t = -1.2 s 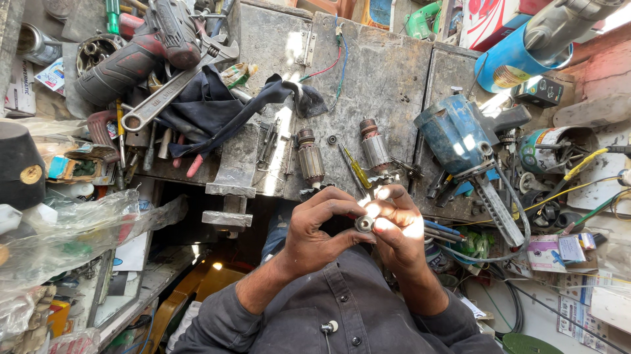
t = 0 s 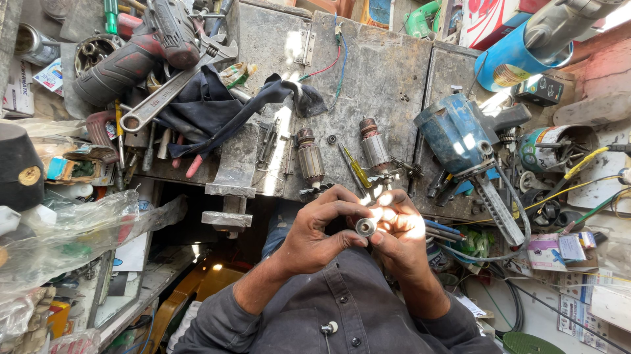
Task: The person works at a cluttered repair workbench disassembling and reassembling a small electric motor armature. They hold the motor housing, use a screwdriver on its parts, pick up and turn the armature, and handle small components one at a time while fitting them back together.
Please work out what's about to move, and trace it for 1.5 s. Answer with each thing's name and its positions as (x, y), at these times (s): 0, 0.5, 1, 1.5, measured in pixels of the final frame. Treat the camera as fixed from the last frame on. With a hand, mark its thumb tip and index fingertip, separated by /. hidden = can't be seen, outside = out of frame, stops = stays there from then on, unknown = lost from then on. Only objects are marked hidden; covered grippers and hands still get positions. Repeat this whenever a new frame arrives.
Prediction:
small round metal bearing: (366, 227) (366, 231) (356, 219) (340, 202)
left hand: (367, 244)/(371, 215) (364, 246)/(372, 219) (354, 224)/(357, 208) (339, 213)/(343, 193)
right hand: (376, 235)/(382, 200) (378, 238)/(384, 202) (364, 219)/(369, 191) (348, 203)/(349, 183)

